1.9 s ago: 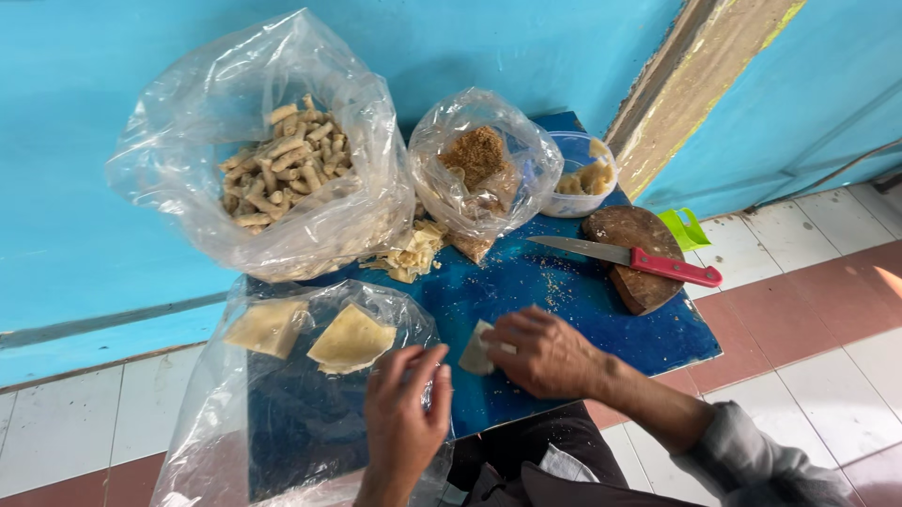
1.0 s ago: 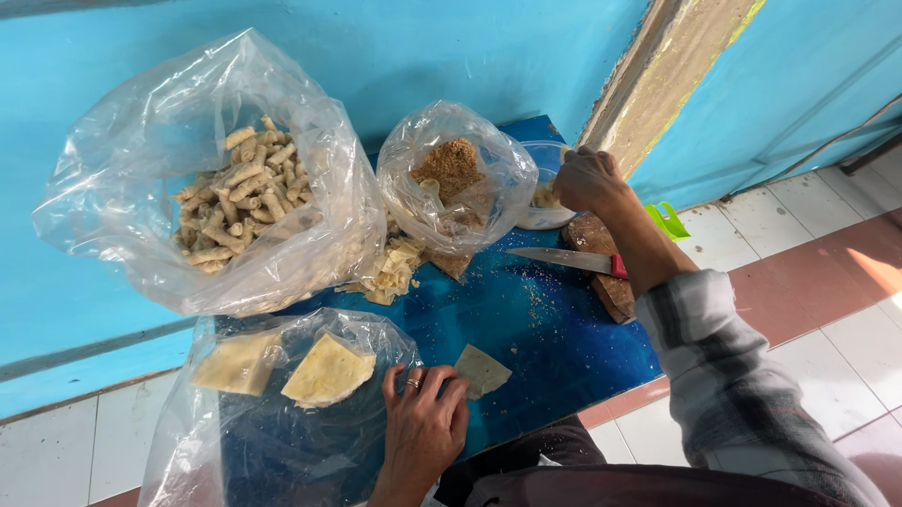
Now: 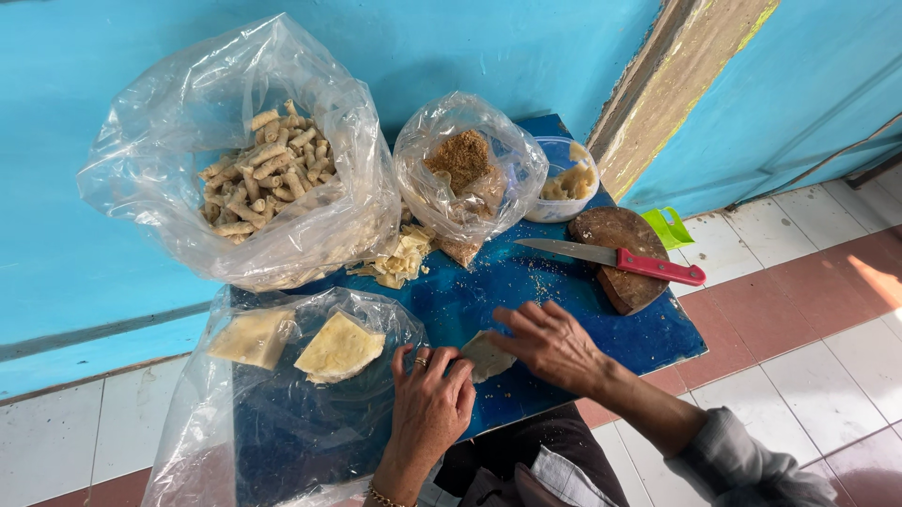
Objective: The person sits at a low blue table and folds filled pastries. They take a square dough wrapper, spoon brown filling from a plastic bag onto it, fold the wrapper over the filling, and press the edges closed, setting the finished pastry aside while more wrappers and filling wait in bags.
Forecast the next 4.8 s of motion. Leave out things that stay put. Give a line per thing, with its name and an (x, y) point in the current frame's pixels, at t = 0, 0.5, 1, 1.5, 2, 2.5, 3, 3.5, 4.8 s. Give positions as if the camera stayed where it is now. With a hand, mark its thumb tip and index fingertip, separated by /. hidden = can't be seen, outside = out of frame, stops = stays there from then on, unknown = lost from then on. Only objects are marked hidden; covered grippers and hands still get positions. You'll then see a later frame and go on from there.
square dough wrapper: (486, 356) (490, 353) (487, 377) (489, 387) (489, 392) (489, 392) (492, 386) (485, 382) (480, 382)
small white plastic spoon: hidden hidden hidden hidden (468, 196) (504, 360) (505, 386) (504, 376) hidden
left hand: (465, 378)/(469, 368) (475, 375)/(476, 367) (470, 396)/(471, 388) (469, 412)/(470, 401) (447, 404)/(443, 387) (459, 394)/(455, 371) (485, 387)/(468, 357) (458, 405)/(446, 393) (455, 393)/(449, 386)
right hand: (516, 344)/(481, 330) (516, 349)/(483, 335) (459, 182)/(475, 192) (454, 189)/(463, 189) (494, 192)/(488, 192) (529, 349)/(524, 343) (543, 387)/(520, 367) (534, 372)/(522, 359) (504, 391)/(519, 373)

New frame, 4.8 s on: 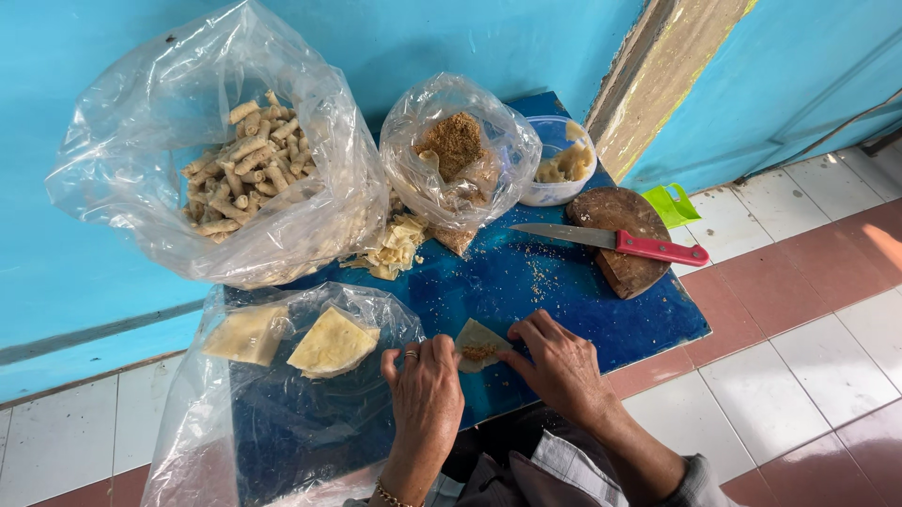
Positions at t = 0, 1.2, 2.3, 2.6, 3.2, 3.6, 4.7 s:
left hand: (456, 358)/(450, 351) (467, 366)/(464, 338) (460, 362)/(461, 340) (469, 377)/(465, 356) (461, 349)/(461, 343) (462, 351)/(463, 345) (465, 342)/(465, 330)
right hand: (503, 354)/(516, 338) (490, 350)/(494, 332) (472, 361)/(471, 340) (476, 363)/(469, 353) (478, 367)/(472, 353) (473, 341)/(476, 336) (474, 331)/(479, 326)

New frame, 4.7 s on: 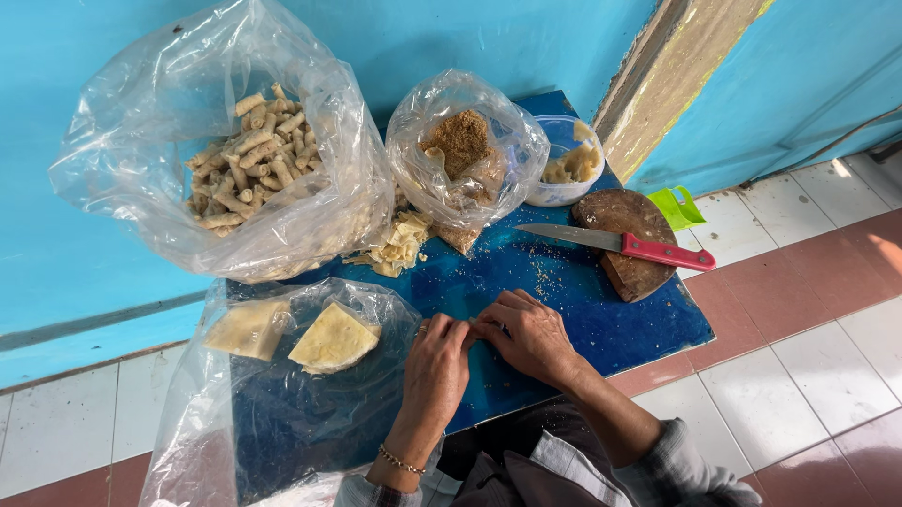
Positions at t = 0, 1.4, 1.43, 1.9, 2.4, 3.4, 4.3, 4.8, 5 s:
square dough wrapper: (471, 331) (435, 284) (432, 265) hidden hidden hidden hidden hidden hidden
square dough wrapper: hidden hidden hidden (304, 347) (327, 323) (484, 335) stops
left hand: (469, 339)/(469, 327) (402, 349)/(417, 349) (399, 353)/(414, 353) (293, 380)/(286, 369) (353, 367)/(338, 343) (479, 367)/(474, 347) stops
right hand: (478, 329)/(484, 324) (448, 292)/(448, 287) (444, 273)/(442, 263) (334, 371)/(316, 341) (335, 314)/(335, 304) (549, 202)/(567, 169) (560, 211)/(571, 195) (567, 246)/(549, 224) (518, 323)/(477, 310)

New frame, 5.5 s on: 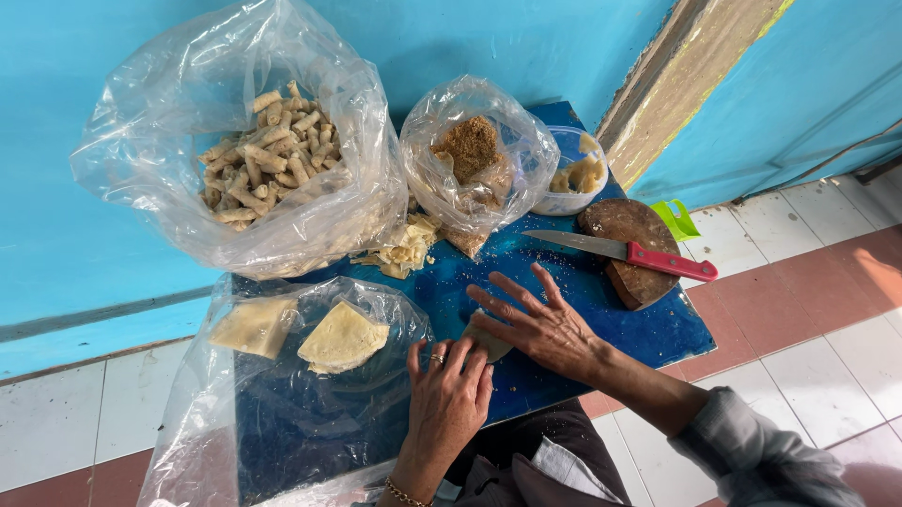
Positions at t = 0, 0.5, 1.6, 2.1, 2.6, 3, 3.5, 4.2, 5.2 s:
small white plastic spoon: hidden hidden hidden hidden (480, 170) (490, 287) (502, 330) (488, 144) (508, 339)
left hand: (489, 370)/(481, 349) (488, 371)/(481, 351) (490, 371)/(481, 349) (486, 367)/(481, 348) (485, 367)/(480, 347) (458, 356)/(460, 335) (477, 368)/(480, 340) (476, 368)/(470, 342) (458, 361)/(449, 350)
right hand: (506, 337)/(473, 316) (566, 212)/(569, 189) (463, 161)/(452, 160) (459, 168)/(454, 165) (511, 168)/(503, 168) (523, 278)/(515, 272) (531, 325)/(521, 316) (497, 145)/(493, 137) (511, 376)/(496, 371)

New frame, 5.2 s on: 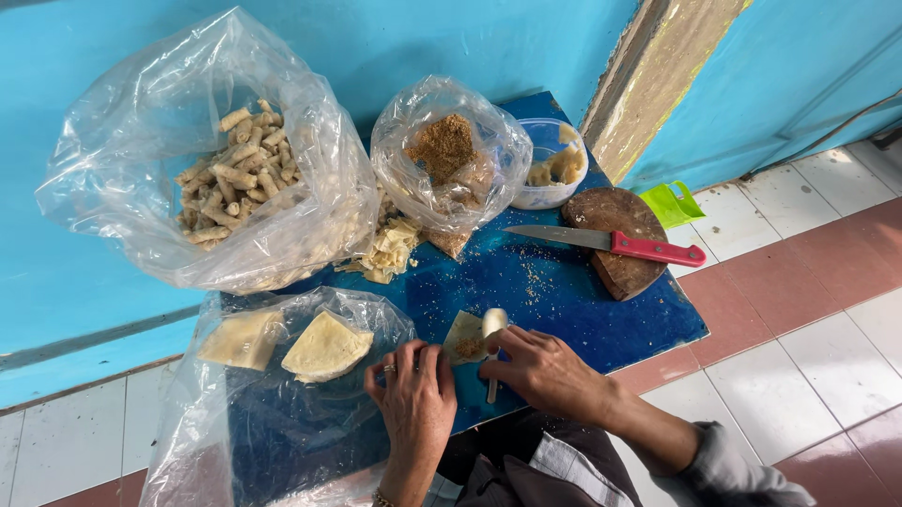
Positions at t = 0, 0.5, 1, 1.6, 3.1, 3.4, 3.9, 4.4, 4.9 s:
small white plastic spoon: (493, 338) (433, 126) hidden hidden hidden hidden hidden hidden hidden
left hand: (447, 362)/(438, 352) (446, 358)/(439, 359) (449, 355)/(442, 355) (465, 366)/(463, 352) (453, 331)/(452, 330) (456, 339)/(454, 329) (457, 340)/(457, 326) (455, 333)/(452, 325) (463, 344)/(464, 331)
right hand: (499, 375)/(482, 370) (462, 160)/(426, 120) (493, 339)/(498, 327) (483, 370)/(475, 338) (469, 345)/(469, 336) (465, 331)/(470, 323) (466, 331)/(466, 326) (470, 332)/(468, 324) (477, 334)/(474, 324)

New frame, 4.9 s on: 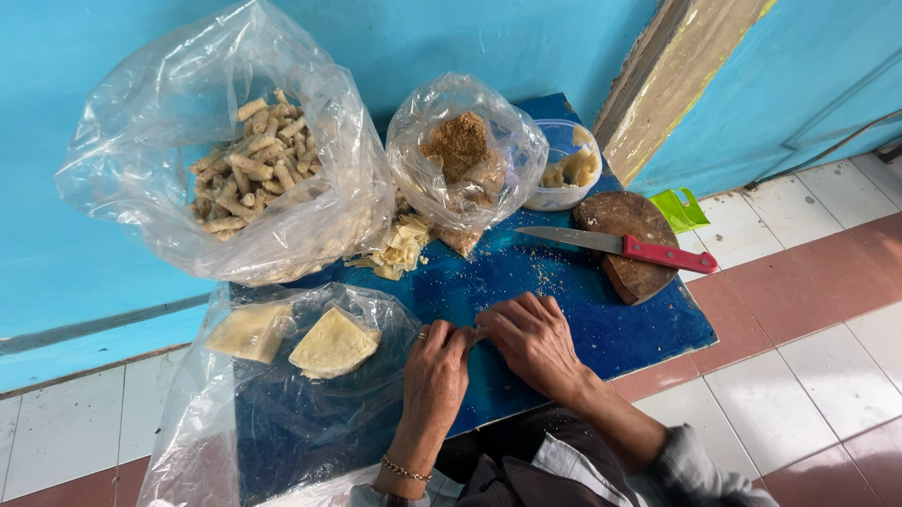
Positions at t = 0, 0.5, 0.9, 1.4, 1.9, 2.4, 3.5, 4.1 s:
square dough wrapper: (475, 334) (466, 284) (455, 224) (252, 146) stops
square dough wrapper: hidden hidden hidden (327, 340) (335, 300) (471, 349) (480, 349) (480, 347)
left hand: (471, 344)/(472, 331) (463, 332)/(461, 327) (371, 377)/(378, 379) (313, 373)/(304, 362) (359, 368)/(343, 348) (452, 370)/(450, 351) (470, 377)/(468, 363) (470, 375)/(468, 361)
right hand: (485, 335)/(482, 324) (475, 346)/(471, 322) (453, 245)/(454, 224) (351, 356)/(349, 338) (357, 288)/(357, 284) (502, 369)/(484, 358) (551, 212)/(566, 182) (558, 214)/(561, 188)

